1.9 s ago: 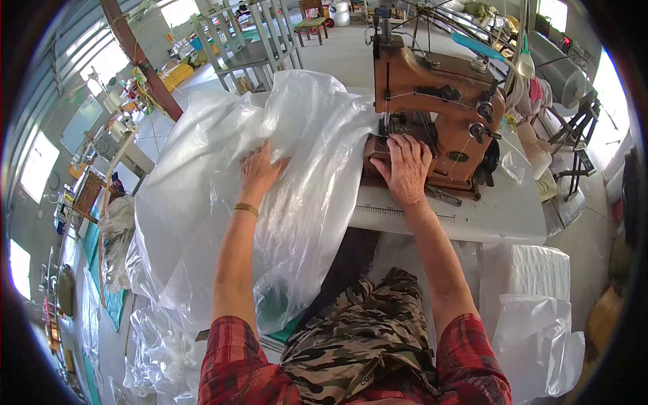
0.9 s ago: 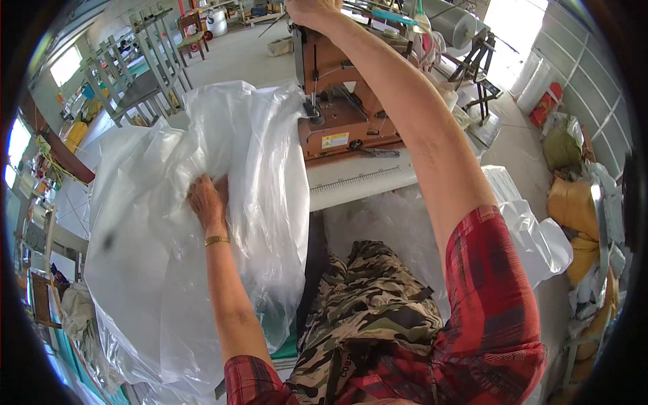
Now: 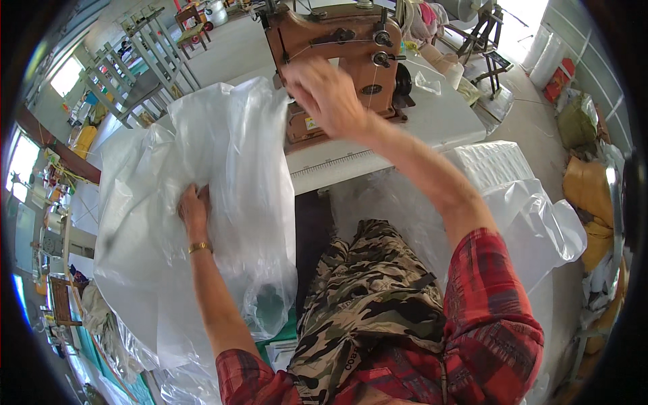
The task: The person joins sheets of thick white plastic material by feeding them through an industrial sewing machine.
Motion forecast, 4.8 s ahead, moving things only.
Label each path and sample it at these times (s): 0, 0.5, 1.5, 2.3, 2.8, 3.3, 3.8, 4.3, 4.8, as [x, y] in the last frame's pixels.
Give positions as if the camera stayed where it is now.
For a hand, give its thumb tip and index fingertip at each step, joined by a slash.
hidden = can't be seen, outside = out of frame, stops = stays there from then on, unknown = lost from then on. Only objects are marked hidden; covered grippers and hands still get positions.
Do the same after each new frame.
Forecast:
large translucent white plastic sheet: [202, 208] [217, 209] [214, 222] [219, 219] [219, 230] [216, 239] [215, 247] [208, 230] [203, 224]
left hand: [204, 185]/[196, 193] [150, 234]/[152, 237] [224, 182]/[220, 171] [314, 235]/[309, 235] [319, 243]/[319, 241] [319, 253]/[311, 247] [321, 258]/[310, 236] [333, 243]/[332, 231] [334, 241]/[333, 228]
right hand: [293, 89]/[293, 78] [299, 222]/[295, 231] [302, 222]/[299, 225] [319, 244]/[319, 253] [329, 279]/[336, 277] [322, 292]/[329, 285] [299, 142]/[306, 159] [292, 120]/[306, 128] [260, 28]/[270, 14]

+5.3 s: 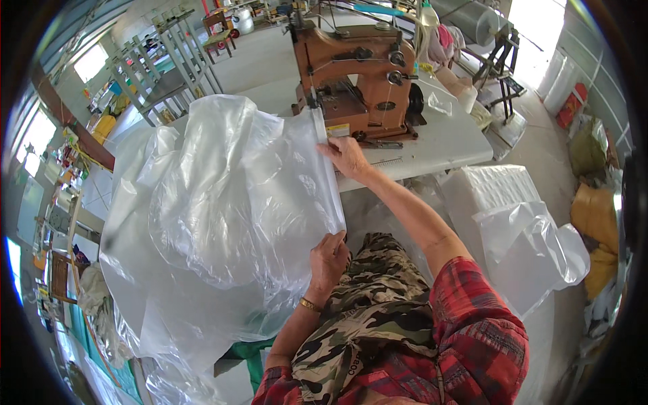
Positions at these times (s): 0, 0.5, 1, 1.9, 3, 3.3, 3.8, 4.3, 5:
large translucent white plastic sheet: [223, 218] [227, 193] [231, 189] [233, 206] [243, 219] [241, 222] [235, 226] [242, 246] [235, 208]
left hand: [342, 244]/[344, 233] [330, 197]/[331, 189] [316, 143]/[315, 133] [240, 176]/[229, 164] [332, 256]/[315, 230] [329, 263]/[327, 262] [331, 264]/[332, 259] [330, 268]/[323, 251] [342, 254]/[344, 242]
right hand: [316, 146]/[332, 153] [319, 150]/[329, 158] [324, 144]/[324, 155] [310, 192]/[306, 202] [332, 278]/[328, 278] [334, 285]/[333, 280] [336, 299]/[344, 295] [343, 278]/[348, 275] [316, 147]/[318, 153]

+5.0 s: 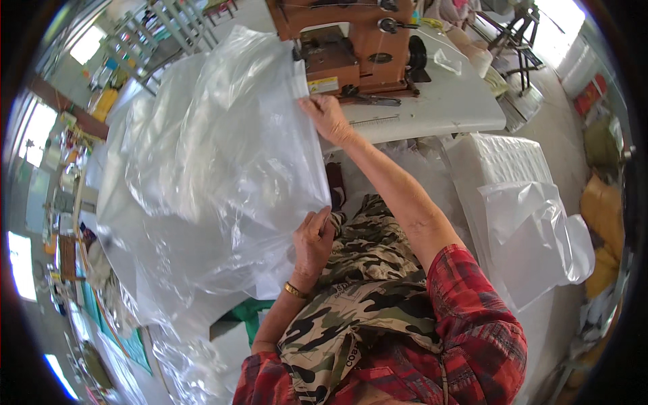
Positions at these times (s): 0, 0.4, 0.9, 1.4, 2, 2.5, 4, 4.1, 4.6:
large translucent white plastic sheet: [213, 172] [217, 152] [218, 152] [203, 178] [210, 189] [206, 188] [208, 213] [209, 212] [207, 200]
left hand: [326, 220]/[328, 207] [316, 165]/[319, 154] [305, 102]/[306, 93] [230, 144]/[225, 141] [224, 147]/[224, 144] [252, 196]/[247, 197] [300, 241]/[298, 230] [299, 242]/[296, 228] [297, 244]/[288, 224]
right hand: [300, 102]/[304, 109] [302, 102]/[313, 113] [309, 91]/[307, 106] [316, 88]/[307, 109] [290, 235]/[291, 244] [300, 243]/[298, 252] [310, 252]/[312, 246] [311, 245]/[313, 239] [265, 228]/[256, 219]

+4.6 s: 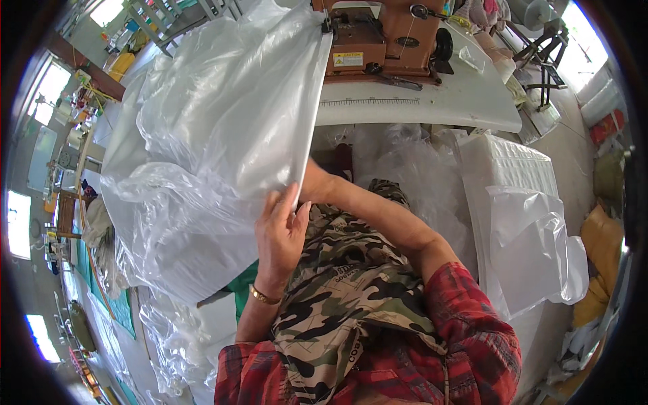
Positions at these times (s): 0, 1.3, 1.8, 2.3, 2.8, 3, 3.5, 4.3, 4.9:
large translucent white plastic sheet: [218, 152] [228, 111] [212, 123] [206, 125] [217, 145] [222, 141] [227, 148] [225, 140] [234, 125]
left hand: [303, 207]/[296, 184] [335, 102]/[334, 100] [327, 83]/[323, 66] [252, 113]/[250, 110] [318, 159]/[312, 158] [319, 166]/[320, 160] [327, 166]/[322, 161] [316, 164]/[313, 143] [331, 168]/[335, 154]
right hand: [271, 189]/[263, 179] [329, 69]/[334, 82] [342, 59]/[329, 73] [280, 154]/[274, 159] [323, 180]/[321, 186] [325, 193]/[329, 200] [320, 204]/[324, 199] [323, 64]/[321, 86] [322, 57]/[324, 71]

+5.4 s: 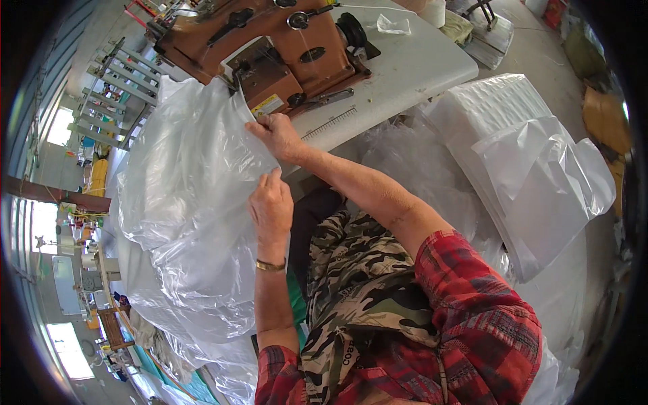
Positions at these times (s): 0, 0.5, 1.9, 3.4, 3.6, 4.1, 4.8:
large translucent white plastic sheet: [197, 197] [190, 195] [174, 214] [185, 231] [184, 230] [179, 227] [181, 217]
dark metal thread snips: [331, 97] [331, 97] [322, 112] [200, 118] [218, 154] [311, 100] [321, 94]
left hand: [279, 181]/[279, 169] [245, 115]/[243, 107] [221, 93]/[221, 96] [199, 131]/[197, 125] [201, 131]/[197, 126] [197, 133]/[196, 131] [197, 136]/[194, 136]
right hand: [249, 127]/[260, 133] [254, 114]/[256, 129] [325, 116]/[327, 103] [222, 108]/[223, 96] [246, 138]/[245, 126] [333, 101]/[334, 84] [333, 99]/[339, 81]

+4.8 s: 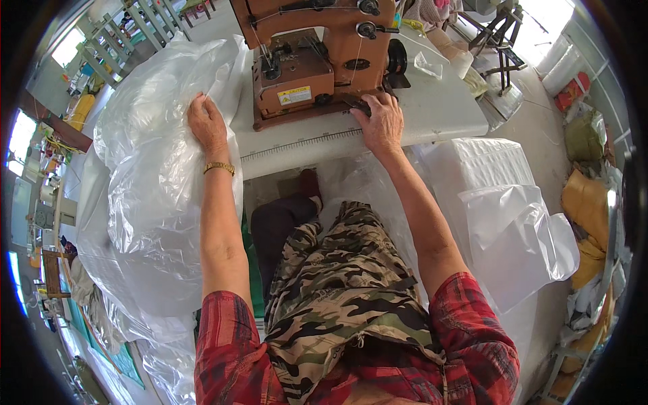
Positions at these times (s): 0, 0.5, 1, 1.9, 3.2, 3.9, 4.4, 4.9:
large translucent white plastic sheet: [162, 177] [163, 183] [160, 182] [170, 234] [176, 189] [155, 204] [145, 247] [159, 356]
dark metal thread snips: [356, 103] [358, 104] [361, 105] [370, 94] [366, 110] stops
left hand: [208, 99]/[205, 97] [208, 98]/[205, 96] [208, 99]/[207, 95] [256, 290]/[245, 280] [156, 324]/[145, 333] [168, 334]/[173, 334] [268, 376]/[260, 350] [213, 317]/[209, 304]
right hand: [355, 112]/[366, 97] [360, 112]/[366, 98] [362, 111]/[367, 95] [365, 98]/[372, 84] [351, 125]/[361, 105] [223, 175]/[246, 125] [153, 206]/[163, 173] [172, 375]/[175, 374]

